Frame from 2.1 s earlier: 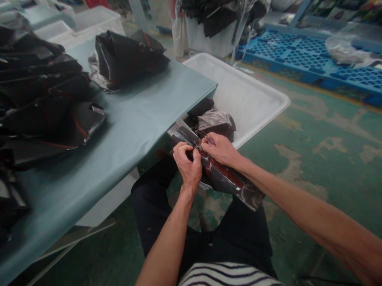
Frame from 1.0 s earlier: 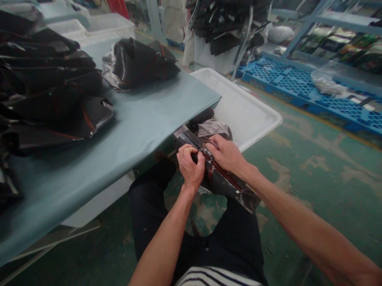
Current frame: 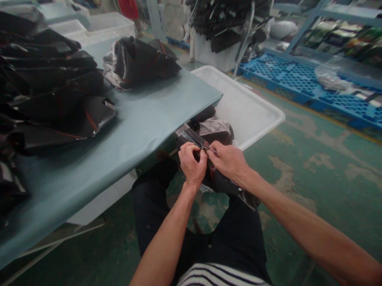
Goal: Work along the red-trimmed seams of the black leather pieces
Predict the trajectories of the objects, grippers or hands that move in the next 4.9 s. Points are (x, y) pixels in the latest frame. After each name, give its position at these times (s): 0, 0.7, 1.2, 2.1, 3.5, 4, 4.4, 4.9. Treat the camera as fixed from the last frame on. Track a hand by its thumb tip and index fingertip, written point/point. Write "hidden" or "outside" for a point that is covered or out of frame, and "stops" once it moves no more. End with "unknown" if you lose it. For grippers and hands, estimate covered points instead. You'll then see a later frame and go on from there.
black leather piece with red trim: (216, 174) (216, 173) (217, 168) (219, 173) (217, 168) (215, 166) (217, 167) (219, 169)
small thread snips: (209, 149) (208, 149) (216, 113) (212, 150) hidden hidden (206, 130) (209, 141)
right hand: (210, 151)/(211, 151) (208, 150)/(211, 150) (213, 121)/(212, 123) (212, 148)/(212, 152) (204, 137)/(206, 140) (181, 112)/(183, 113) (198, 136)/(204, 139) (206, 146)/(208, 147)

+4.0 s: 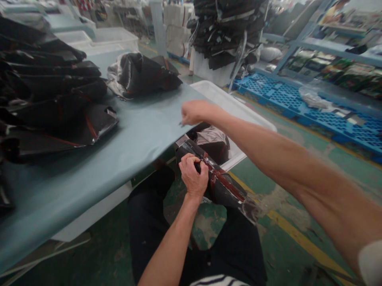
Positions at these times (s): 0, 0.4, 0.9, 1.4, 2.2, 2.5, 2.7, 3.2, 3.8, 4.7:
small thread snips: hidden (207, 142) (210, 153) (206, 150) (202, 151) (208, 151) (211, 152) (210, 155) stops
left hand: (200, 164)/(200, 163) (200, 163)/(200, 163) (201, 162)/(201, 162) (201, 162)/(201, 162) (197, 162)/(197, 160) (198, 158)/(197, 159) (203, 158)/(198, 158) (200, 159)/(200, 157) (197, 157)/(189, 154) (194, 154)/(182, 147)
right hand: (184, 124)/(186, 125) (200, 148)/(206, 151) (207, 158)/(208, 159) (204, 155)/(207, 157) (202, 154)/(203, 153) (205, 153)/(206, 153) (208, 154)/(207, 154) (204, 156)/(208, 155) (202, 156)/(206, 159) (203, 156)/(207, 155)

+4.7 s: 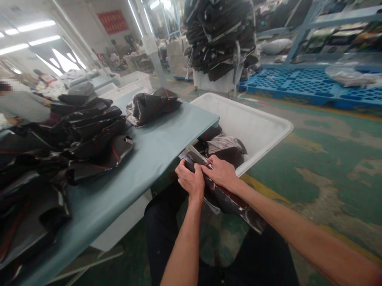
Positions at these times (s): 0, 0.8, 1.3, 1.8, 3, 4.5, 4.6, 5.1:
small thread snips: (208, 164) (201, 157) (200, 158) (199, 156) (197, 154) hidden hidden hidden
left hand: (194, 165)/(184, 160) (192, 165)/(186, 164) (189, 161)/(185, 160) (188, 161)/(185, 161) (185, 157)/(183, 158) (184, 153)/(181, 157) (187, 154)/(181, 157) (182, 153)/(182, 159)
right hand: (203, 165)/(208, 165) (196, 160)/(202, 163) (196, 160)/(201, 163) (191, 158)/(200, 162) (190, 156)/(197, 160) (191, 147)/(195, 154) stops

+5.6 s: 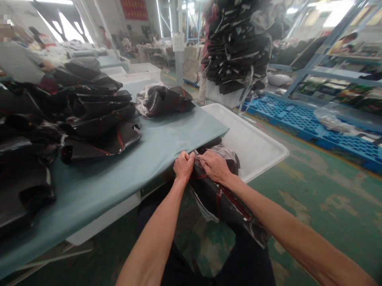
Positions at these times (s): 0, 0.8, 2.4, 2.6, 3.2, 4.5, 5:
black leather piece with red trim: (221, 197) (223, 196) (222, 196) (222, 197) (222, 201) (209, 177) (211, 183)
left hand: (192, 153)/(189, 161) (192, 154)/(188, 161) (192, 154)/(188, 161) (192, 154)/(188, 162) (192, 154)/(189, 161) (208, 149)/(205, 155) (209, 149)/(205, 153)
right hand: (201, 160)/(197, 159) (205, 161)/(211, 171) (205, 157)/(211, 167) (214, 149)/(210, 160) (201, 157)/(204, 157) (221, 175)/(217, 177) (222, 174)/(220, 178)

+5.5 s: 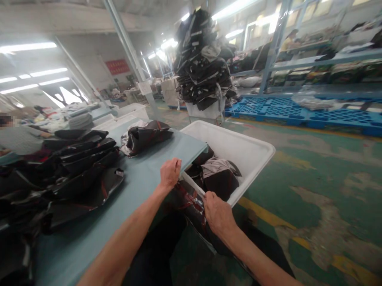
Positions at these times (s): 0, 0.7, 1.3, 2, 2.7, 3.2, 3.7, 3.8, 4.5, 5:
black leather piece with red trim: (199, 214) (193, 212) (192, 207) (203, 222) (208, 227) (207, 232) (209, 225) (211, 229) (213, 223) (209, 222)
left hand: (178, 166)/(179, 172) (186, 175)/(183, 181) (179, 169)/(177, 173) (183, 208)/(183, 210) (184, 178)/(187, 178) (180, 179)/(184, 177) stops
right hand: (204, 200)/(204, 203) (204, 201)/(201, 201) (206, 202)/(204, 201) (209, 201)/(208, 204) (203, 192)/(201, 192) (196, 189)/(197, 187) (207, 200)/(210, 199) (196, 188)/(200, 188) (232, 221)/(234, 220) (210, 206)/(213, 204)

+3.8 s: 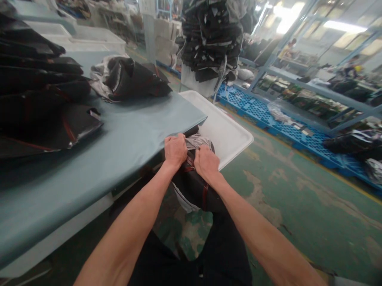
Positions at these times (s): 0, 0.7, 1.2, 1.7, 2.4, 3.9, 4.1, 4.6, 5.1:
black leather piece with red trim: (199, 188) (203, 183) (200, 182) (200, 180) (209, 192) (198, 183) (196, 181) (208, 180) (212, 185)
small thread snips: hidden hidden hidden hidden hidden hidden hidden (245, 190) (188, 214)
left hand: (183, 139)/(184, 139) (183, 139)/(184, 139) (183, 138)/(184, 138) (189, 132)/(187, 139) (226, 164)/(215, 168) (206, 152)/(203, 153) (206, 149)/(203, 150) (199, 181)/(193, 189) (177, 190)/(187, 187)
right hand: (198, 151)/(199, 152) (227, 182)/(226, 182) (211, 168)/(211, 168) (235, 189)/(230, 190) (228, 182)/(226, 183) (215, 170)/(210, 170) (213, 170)/(209, 169) (241, 181)/(231, 186) (192, 222)/(179, 213)

